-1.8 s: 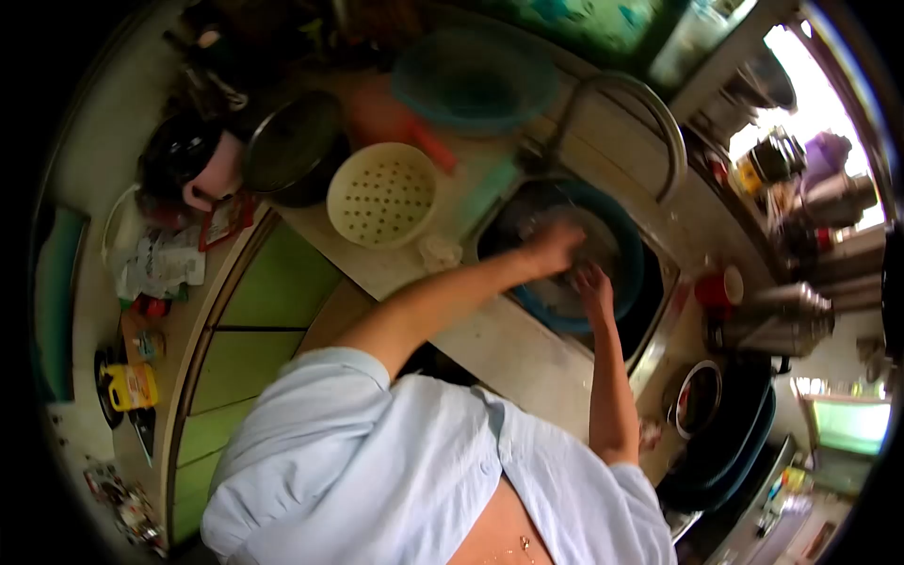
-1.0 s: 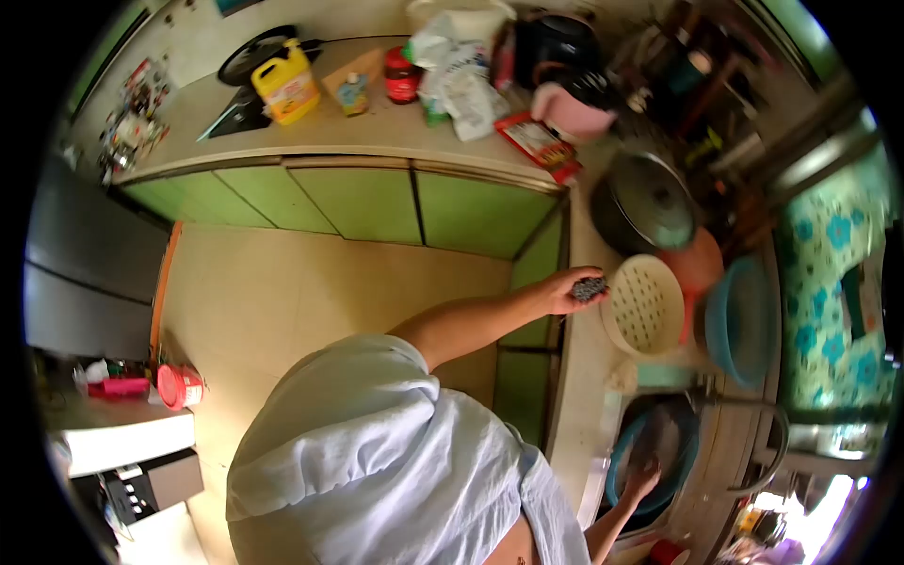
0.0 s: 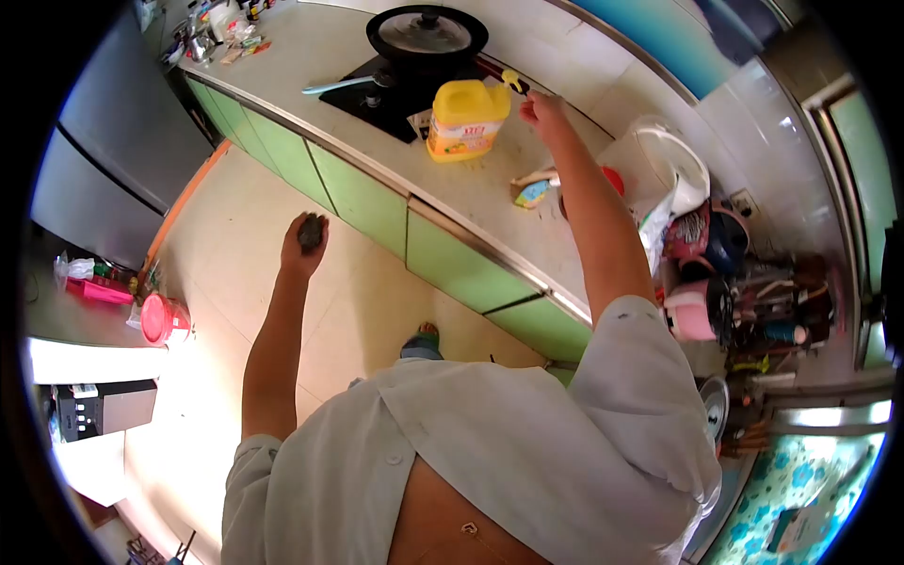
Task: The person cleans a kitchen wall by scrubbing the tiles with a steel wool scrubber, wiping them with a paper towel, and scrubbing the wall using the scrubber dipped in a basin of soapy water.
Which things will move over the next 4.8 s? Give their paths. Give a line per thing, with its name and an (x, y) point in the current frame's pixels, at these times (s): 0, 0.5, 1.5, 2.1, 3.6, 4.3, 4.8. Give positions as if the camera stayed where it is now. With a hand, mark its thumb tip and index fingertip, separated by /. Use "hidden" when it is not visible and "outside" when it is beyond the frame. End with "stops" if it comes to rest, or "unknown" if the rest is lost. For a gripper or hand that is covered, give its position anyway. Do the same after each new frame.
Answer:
steel wool scrubber: (309, 233) (275, 244) (306, 190) (365, 152) (224, 84) outside outside
left hand: (304, 215)/(311, 215) (263, 229)/(268, 230) (297, 177)/(304, 177) (362, 137)/(373, 137) (216, 82)/(226, 74) (298, 23)/(301, 28) (294, 25)/(297, 16)
right hand: (528, 87)/(524, 97) (505, 74)/(510, 90) (500, 67)/(509, 84) (526, 76)/(527, 99) (227, 68)/(225, 76) outside outside

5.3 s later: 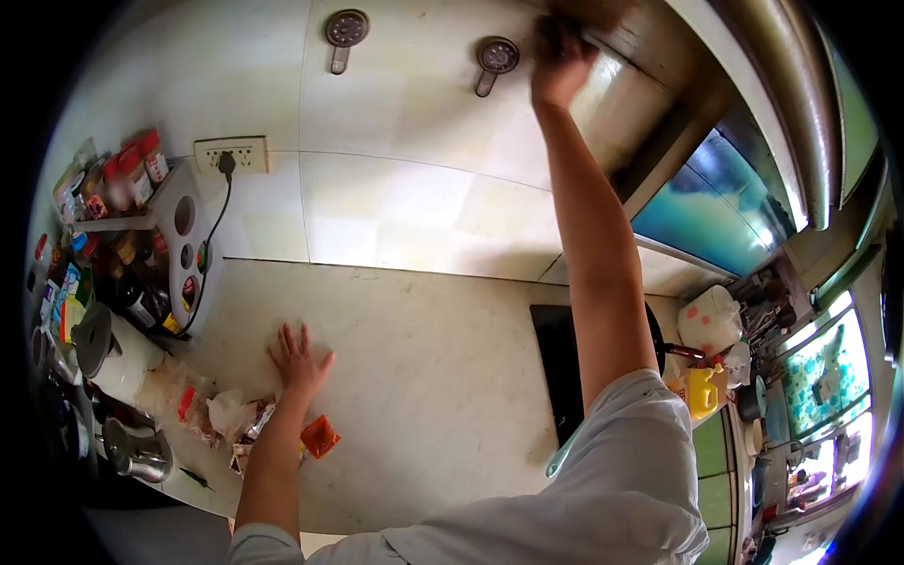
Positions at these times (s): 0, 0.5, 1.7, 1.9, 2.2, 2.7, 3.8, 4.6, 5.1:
steel wool scrubber: (559, 34) (545, 40) (514, 96) (599, 76) (553, 96) (603, 100) (607, 110) (605, 108) (571, 39)
right hand: (544, 36)/(559, 21) (540, 43)/(550, 25) (515, 106)/(516, 92) (596, 76)/(592, 69) (553, 107)/(560, 97) (592, 106)/(587, 99) (587, 115)/(590, 100) (590, 110)/(603, 99) (558, 51)/(561, 31)

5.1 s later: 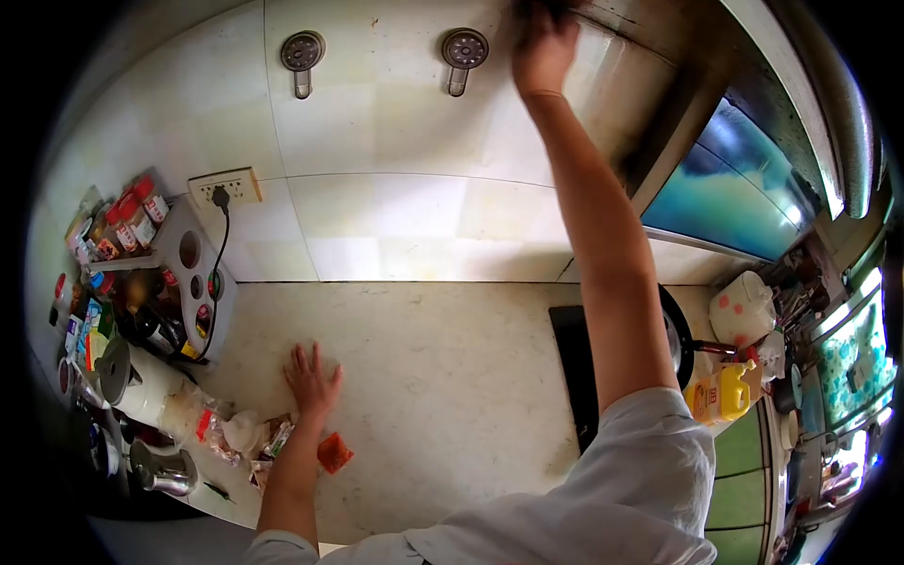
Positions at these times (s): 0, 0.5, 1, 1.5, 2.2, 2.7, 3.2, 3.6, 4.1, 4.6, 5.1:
steel wool scrubber: (544, 8) (478, 9) (413, 8) (443, 5) (558, 20) (524, 16) (512, 26) (501, 174) (411, 344) (444, 382) (444, 382)
right hand: (532, 25)/(530, 2) (497, 19)/outside (448, 13)/outside (482, 22)/outside (555, 36)/(531, 15) (535, 29)/(510, 9) (522, 46)/(501, 25) (504, 197)/(490, 188) (411, 372)/(398, 352) (598, 458)/(586, 452) outside

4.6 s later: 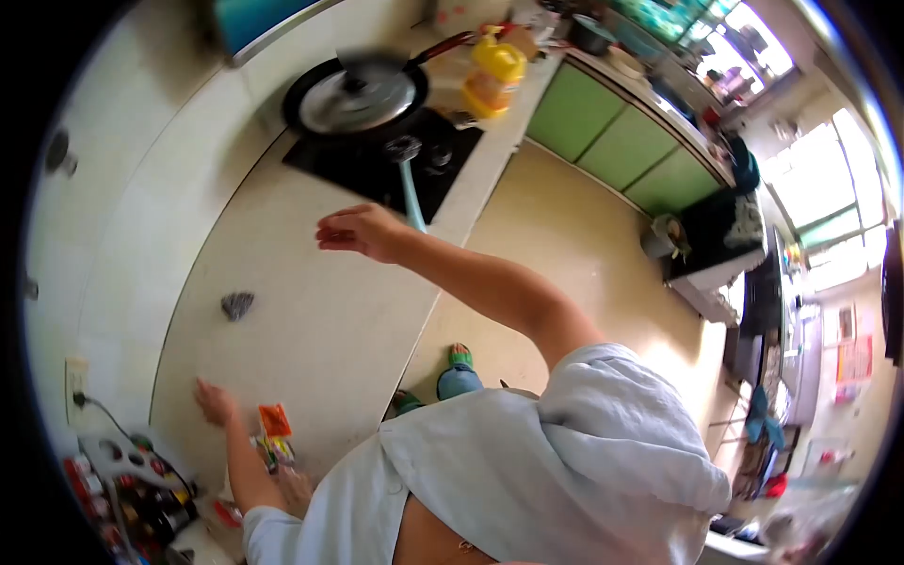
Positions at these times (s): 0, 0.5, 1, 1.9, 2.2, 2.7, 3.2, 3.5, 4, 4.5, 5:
white paper towel: hidden hidden (627, 73) (627, 73) (628, 74) (649, 74) (652, 82) (671, 72) (666, 66) (620, 65) (636, 173)
left hand: (210, 408)/(199, 403) (203, 332)/(194, 332) (494, 78)/(491, 68) (635, 78)/(632, 74) (629, 76)/(626, 71) (644, 65)/(643, 69) (651, 79)/(652, 75) (613, 79)/(609, 76) (580, 108)/(566, 107) (606, 106)/(600, 104) (640, 178)/(642, 180)
right hand: (345, 220)/(335, 227) (676, 227)/(669, 223) (697, 210)/(693, 206) (709, 181)/(705, 181) (696, 154)/(692, 155) (658, 81)/(650, 83) (653, 76)/(651, 75) (672, 67)/(669, 66) (661, 64)/(661, 67) (623, 59)/(618, 60) (645, 172)/(636, 176)

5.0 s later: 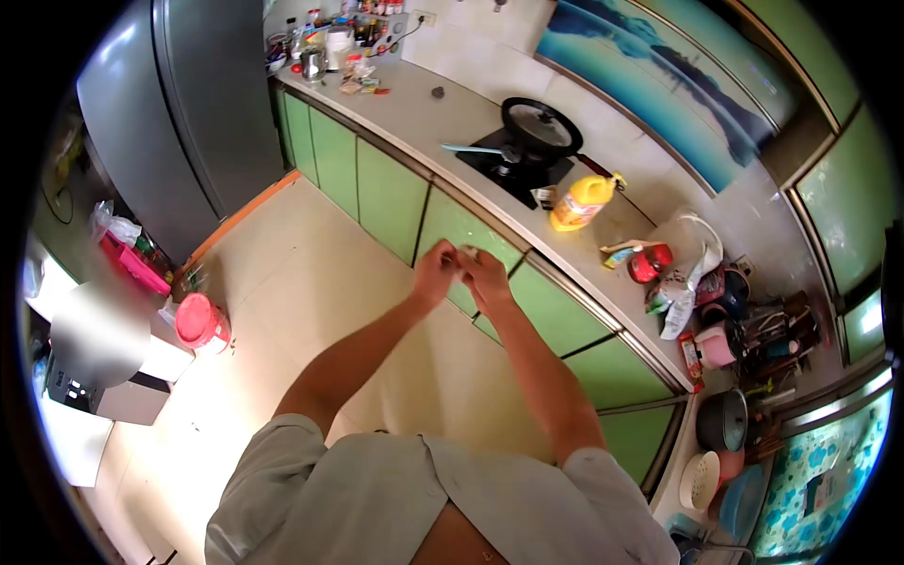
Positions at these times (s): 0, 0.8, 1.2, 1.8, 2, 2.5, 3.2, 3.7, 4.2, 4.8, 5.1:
steel wool scrubber: (438, 92) (438, 92) (438, 92) (438, 92) (438, 92) (438, 92) (438, 92) (438, 92) (438, 92) (520, 5) outside
white paper towel: (465, 256) (355, 99) (335, 72) (388, 36) (409, 31) (460, 7) outside outside stops
left hand: (458, 262)/(454, 260) (351, 80)/(349, 84) (342, 54)/(342, 56) (381, 34)/(384, 27) (403, 33)/(417, 26) (458, 5)/(464, 5) outside (493, 0)/(495, 0) (462, 19)/(466, 18) (420, 88)/(424, 84) (425, 92)/(429, 83)
right hand: (462, 257)/(460, 252) (364, 84)/(362, 81) (344, 65)/(344, 65) (396, 36)/(396, 38) (422, 29)/(423, 32) (485, 7)/(486, 10) outside (508, 8)/(510, 10) (441, 75)/(446, 74) (517, 10)/(518, 3) outside

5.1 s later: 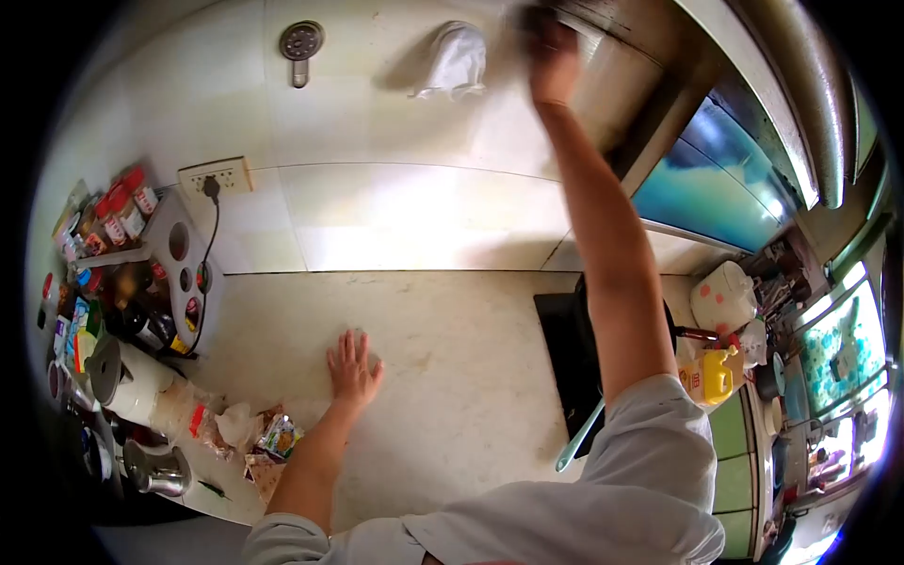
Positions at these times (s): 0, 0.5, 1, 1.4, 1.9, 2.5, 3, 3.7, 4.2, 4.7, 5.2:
steel wool scrubber: (538, 24) (530, 16) (484, 4) (538, 15) (505, 3) outside outside outside outside (359, 17) (364, 58)
right hand: (534, 35)/(539, 17) (521, 23)/(522, 3) (481, 11)/outside (549, 29)/(526, 11) (517, 19)/(491, 2) (413, 3)/outside (360, 6)/outside (402, 3)/outside (387, 1)/outside (360, 42)/(350, 29) (373, 56)/(364, 44)

